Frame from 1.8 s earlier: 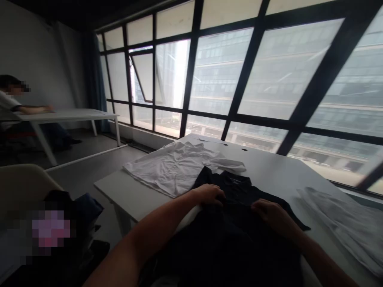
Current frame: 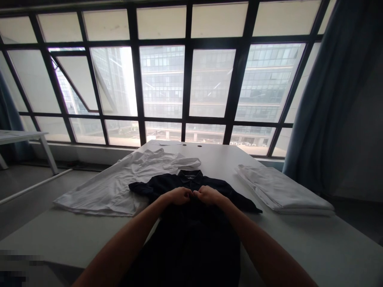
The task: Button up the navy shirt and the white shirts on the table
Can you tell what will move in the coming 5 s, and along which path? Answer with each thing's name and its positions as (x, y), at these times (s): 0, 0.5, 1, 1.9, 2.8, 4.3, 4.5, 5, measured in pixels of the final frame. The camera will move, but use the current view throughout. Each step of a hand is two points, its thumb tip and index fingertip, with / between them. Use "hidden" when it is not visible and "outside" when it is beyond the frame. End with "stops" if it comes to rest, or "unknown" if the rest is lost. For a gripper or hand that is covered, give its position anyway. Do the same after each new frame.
navy short-sleeved shirt: (191, 227) (190, 228) (189, 228) (191, 220) (195, 218) (192, 225) stops
left hand: (188, 200)/(194, 199) (191, 192)/(191, 194) (192, 193)/(191, 196) (190, 192)/(191, 192) (199, 198)/(199, 199) (191, 195)/(191, 198) (191, 195)/(191, 198) (191, 199)/(190, 202)
right hand: (193, 193)/(198, 202) (197, 193)/(195, 194) (195, 190)/(195, 194) (195, 193)/(194, 197) (194, 196)/(195, 198) (196, 192)/(195, 194) (195, 193)/(195, 195) (198, 195)/(198, 197)

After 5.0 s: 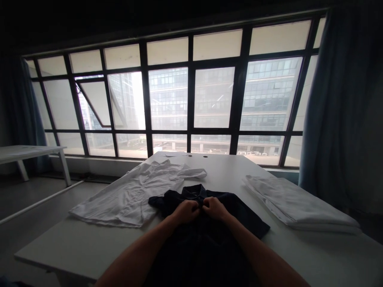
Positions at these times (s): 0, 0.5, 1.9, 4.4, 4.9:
navy short-sleeved shirt: (199, 238) (200, 249) (200, 247) (160, 181) (160, 181)
white long-sleeved shirt: (297, 203) (297, 203) (297, 203) (212, 174) (196, 181)
left hand: (198, 210)/(197, 214) (197, 216)/(195, 218) (173, 198)/(177, 194) (181, 178)/(188, 184) (176, 185)/(175, 182)
right hand: (204, 207)/(204, 209) (199, 205)/(203, 208) (239, 202)/(240, 200) (225, 176)/(227, 179) (229, 203)/(231, 197)

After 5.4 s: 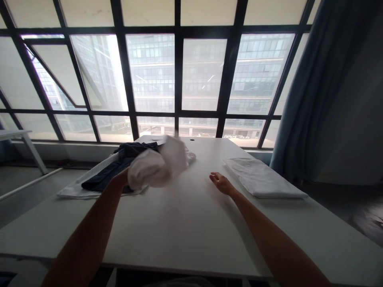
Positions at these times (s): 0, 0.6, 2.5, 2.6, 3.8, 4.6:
white long-sleeved shirt: (181, 185) (184, 219) hidden (189, 210) stops
right hand: (210, 176)/(210, 174) (203, 178)/(207, 167) (230, 164)/(231, 160) (201, 177)/(200, 178) (190, 189)/(190, 196) (188, 191)/(188, 194)

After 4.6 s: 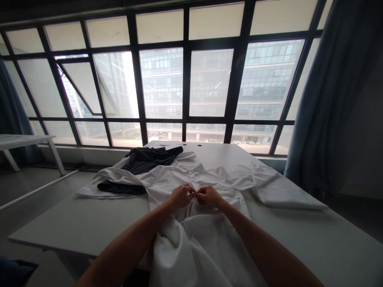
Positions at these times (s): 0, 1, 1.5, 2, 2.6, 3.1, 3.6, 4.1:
left hand: (194, 194)/(196, 193) (194, 192)/(194, 193) (189, 203)/(191, 204) (196, 192)/(190, 196) (193, 186)/(194, 189) (193, 187)/(191, 192) (188, 200)/(185, 203) (189, 188)/(191, 182)
right hand: (197, 195)/(196, 199) (198, 194)/(197, 197) (206, 195)/(205, 192) (197, 187)/(197, 190) (195, 188)/(195, 190) (197, 190)/(196, 192) (206, 187)/(204, 180) (201, 187)/(199, 188)

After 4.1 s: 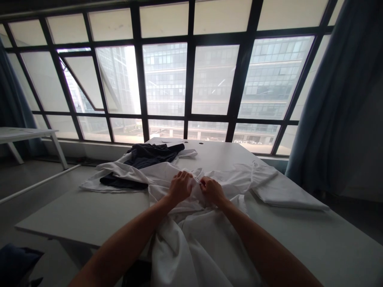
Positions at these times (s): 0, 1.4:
left hand: (191, 185)/(193, 179) (196, 190)/(197, 189)
right hand: (202, 185)/(200, 185) (196, 188)/(198, 193)

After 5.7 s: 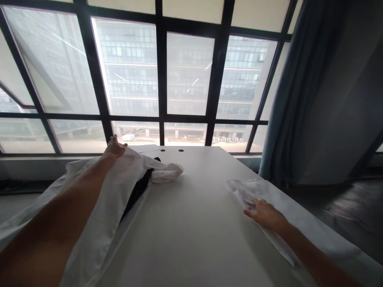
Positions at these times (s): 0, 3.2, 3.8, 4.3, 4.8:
white shirt: (284, 217) (186, 269) outside outside outside
right hand: (247, 209)/(251, 202) (214, 256)/(220, 246) (214, 230)/(213, 223) outside outside

